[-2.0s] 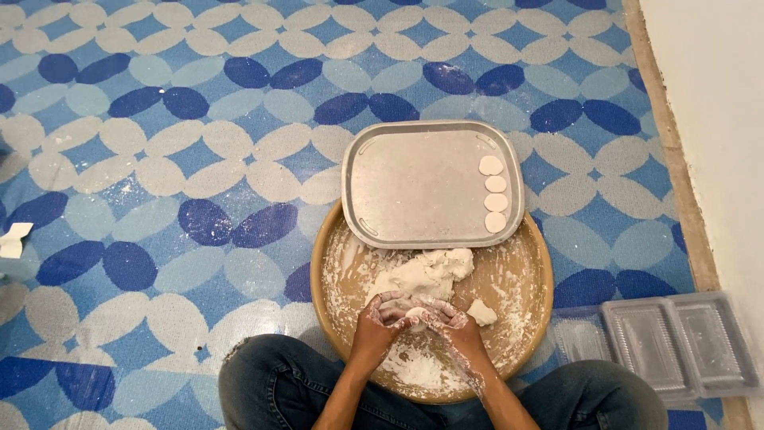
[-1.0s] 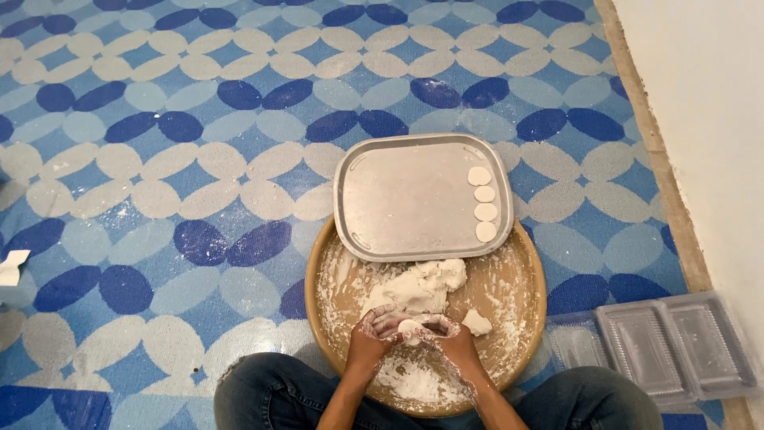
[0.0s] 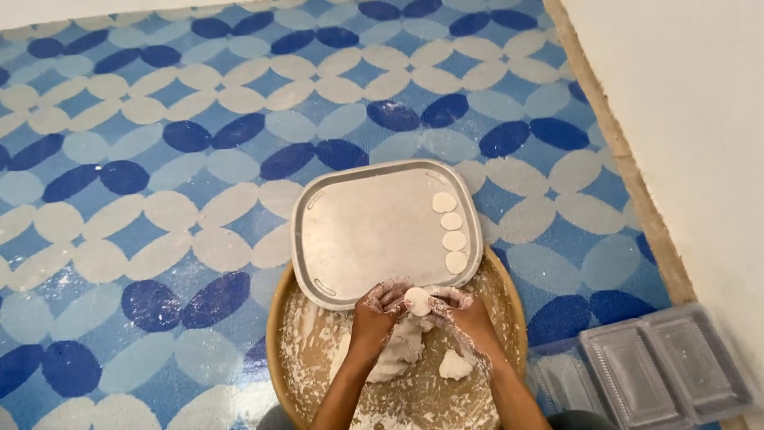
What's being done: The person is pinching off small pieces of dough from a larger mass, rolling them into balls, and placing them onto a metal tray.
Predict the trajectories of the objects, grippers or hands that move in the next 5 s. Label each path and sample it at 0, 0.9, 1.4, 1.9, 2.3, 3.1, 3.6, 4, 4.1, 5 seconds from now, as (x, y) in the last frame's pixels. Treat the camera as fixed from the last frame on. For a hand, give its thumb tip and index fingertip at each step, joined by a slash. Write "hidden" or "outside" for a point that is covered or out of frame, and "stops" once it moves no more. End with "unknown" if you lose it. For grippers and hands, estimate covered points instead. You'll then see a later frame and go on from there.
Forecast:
white dough disc: (417, 301) (390, 338) (415, 296) (439, 178) stops
left hand: (408, 309)/(403, 282) (376, 353)/(383, 348) (407, 303)/(409, 288) (430, 175)/(432, 171) (425, 174)/(431, 164) (425, 174)/(423, 155) (410, 287)/(403, 265) (395, 387)/(401, 370) (389, 405)/(392, 386) (383, 372)/(387, 371)
right hand: (433, 309)/(440, 295) (414, 358)/(417, 337) (427, 304)/(424, 291) (452, 170)/(449, 164) (451, 168)/(441, 163) (455, 164)/(448, 158) (444, 237)/(418, 246) (439, 308)/(407, 314) (443, 317)/(410, 318) (480, 339)/(480, 322)

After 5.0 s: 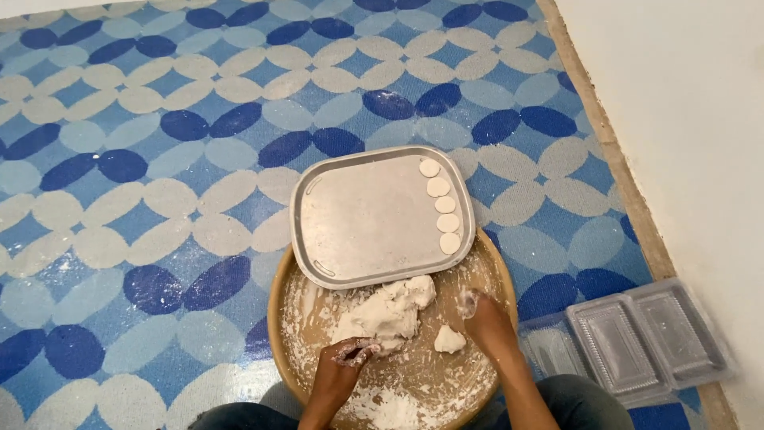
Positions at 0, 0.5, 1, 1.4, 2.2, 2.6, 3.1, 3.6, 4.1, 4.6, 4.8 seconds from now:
small white dough piece: (449, 340) (445, 340) (424, 341) (418, 347) (436, 309) (418, 324) (440, 311) (472, 297) (447, 323) hidden hidden
small white dough lump: hidden hidden hidden hidden (411, 333) (404, 325) (407, 326) (427, 334) (403, 320) (368, 332) (367, 328)
left hand: (371, 353)/(375, 352) (369, 356)/(374, 353) (381, 350)/(388, 344) (410, 354)/(411, 341) (406, 338)/(401, 326) (411, 339)/(399, 319) (411, 336)/(401, 326) (442, 349)/(431, 312) (413, 329)/(408, 308) (374, 346)/(358, 320) (371, 340)/(360, 324)
right hand: (465, 319)/(464, 304) (457, 355)/(443, 318) (432, 353)/(430, 340) (420, 357)/(428, 336) (438, 323)/(442, 304) (425, 343)/(426, 318) (445, 320)/(447, 306) (476, 303)/(479, 293) (453, 347)/(448, 330) (446, 350)/(433, 351) (436, 349)/(423, 348)

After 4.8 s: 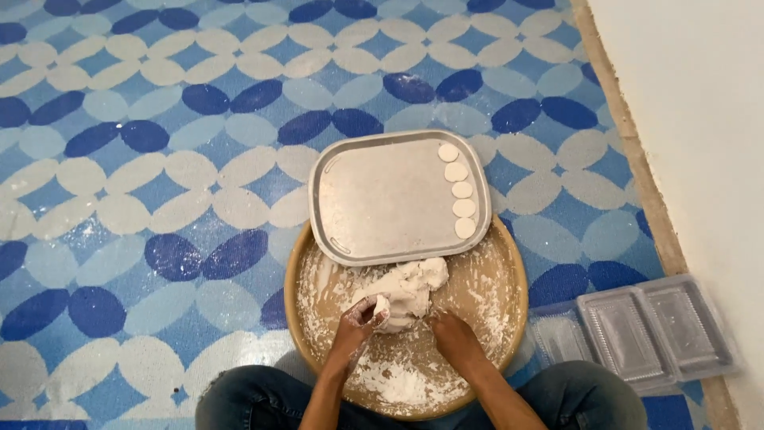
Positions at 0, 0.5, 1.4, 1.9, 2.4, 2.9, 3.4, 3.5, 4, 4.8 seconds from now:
small white dough piece: hidden hidden hidden (438, 303) (430, 298) (408, 314) (398, 318) (394, 316) (395, 322) (403, 323)
small white dough lump: (382, 306) (380, 310) (370, 301) (384, 314) hidden hidden hidden hidden hidden (446, 319)
left hand: (387, 317)/(376, 303) (386, 319)/(373, 302) (372, 311)/(366, 293) (392, 339)/(383, 293) (441, 344)/(444, 339) (406, 331)/(403, 310) (385, 317)/(392, 319) (393, 325)/(396, 327) (400, 323)/(399, 314) (384, 336)/(390, 324)
right hand: (447, 332)/(435, 329) (439, 343)/(417, 332) (402, 355)/(388, 354) (441, 320)/(444, 295) (439, 312)/(437, 291) (422, 330)/(411, 300) (410, 340)/(406, 318) (403, 340)/(408, 317) (394, 342)/(406, 297) (406, 355)/(409, 299)

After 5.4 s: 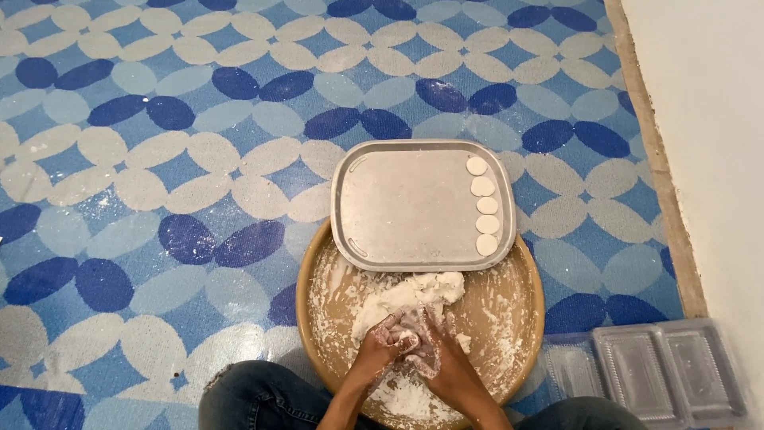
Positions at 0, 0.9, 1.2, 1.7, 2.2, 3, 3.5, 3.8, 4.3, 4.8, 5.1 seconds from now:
left hand: (412, 341)/(409, 322) (402, 350)/(408, 327) (405, 346)/(404, 332) (402, 350)/(399, 328) (410, 359)/(404, 319) (400, 346)/(407, 320) (394, 335)/(398, 325) (408, 343)/(413, 325) (392, 341)/(399, 335) (387, 351)/(395, 323) (407, 351)/(401, 323)
right hand: (410, 375)/(426, 316) (439, 378)/(431, 318) (436, 373)/(419, 318) (425, 373)/(413, 317) (419, 354)/(414, 343) (417, 365)/(415, 333) (413, 360)/(423, 322) (416, 364)/(430, 322) (416, 361)/(413, 325) (423, 370)/(417, 323) (414, 372)/(410, 326)

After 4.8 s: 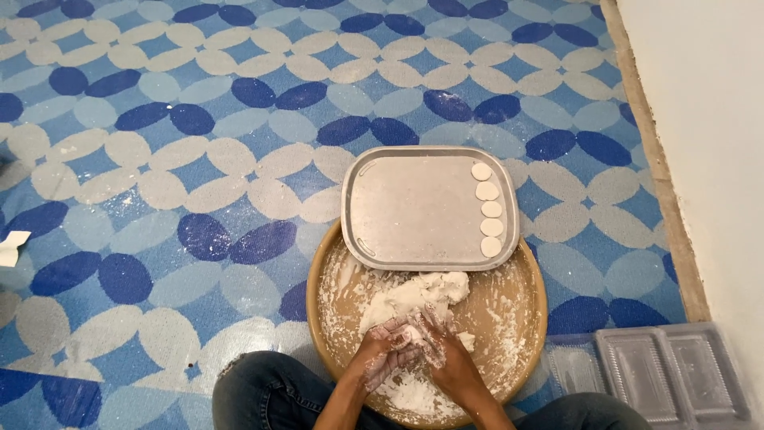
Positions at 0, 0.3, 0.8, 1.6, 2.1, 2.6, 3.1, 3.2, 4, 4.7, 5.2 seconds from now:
small white dough piece: (413, 334) (409, 339) (413, 337) (418, 332) (421, 336) (410, 351) (406, 353) (404, 353) (417, 369) (431, 386) (428, 384)
left hand: (394, 349)/(401, 322) (413, 349)/(407, 323) (401, 338)/(415, 311) (396, 346)/(403, 324) (399, 351)/(398, 314) (404, 346)/(403, 329) (387, 335)/(401, 330) (407, 358)/(412, 332) (400, 326)/(409, 330) (415, 340)/(434, 319) (394, 325)/(430, 309)
right hand: (430, 368)/(423, 322) (420, 370)/(416, 325) (414, 362)/(414, 342) (419, 364)/(428, 327) (415, 357)/(422, 327) (414, 368)/(415, 316) (436, 344)/(440, 303) (441, 341)/(446, 302) (442, 331)/(446, 300) (466, 370)/(451, 311) (470, 372)/(433, 300)

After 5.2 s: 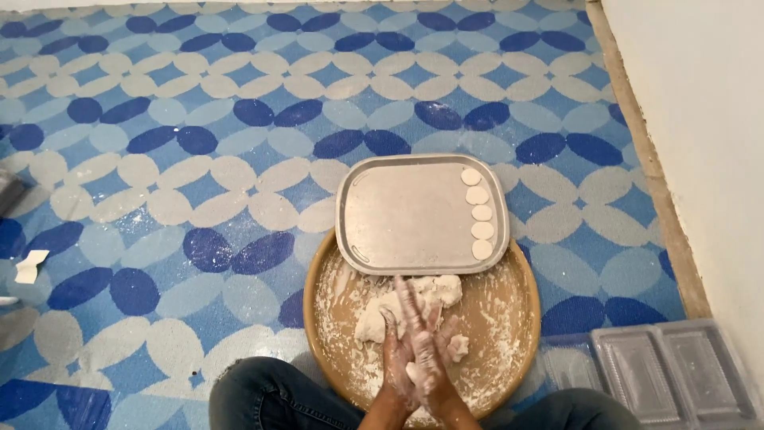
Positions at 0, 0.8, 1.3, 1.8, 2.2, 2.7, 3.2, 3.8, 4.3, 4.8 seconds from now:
small white dough piece: (413, 371) (426, 360) (424, 374) hidden hidden hidden (425, 359) (410, 363) (396, 366) hidden
left hand: (384, 318)/(420, 304) (381, 315)/(424, 302) (382, 316)/(426, 302) (400, 325)/(415, 299) (387, 322)/(408, 300) (444, 347)/(427, 300) (422, 327)/(426, 301) (384, 320)/(414, 303) (390, 321)/(403, 285) (391, 314)/(431, 303)
right hand: (443, 351)/(413, 287) (431, 314)/(414, 269) (421, 347)/(420, 281) (414, 360)/(409, 290) (408, 348)/(409, 286) (454, 319)/(445, 266) (422, 321)/(427, 257) (433, 325)/(409, 276) (428, 330)/(403, 279) (403, 312)/(409, 264)

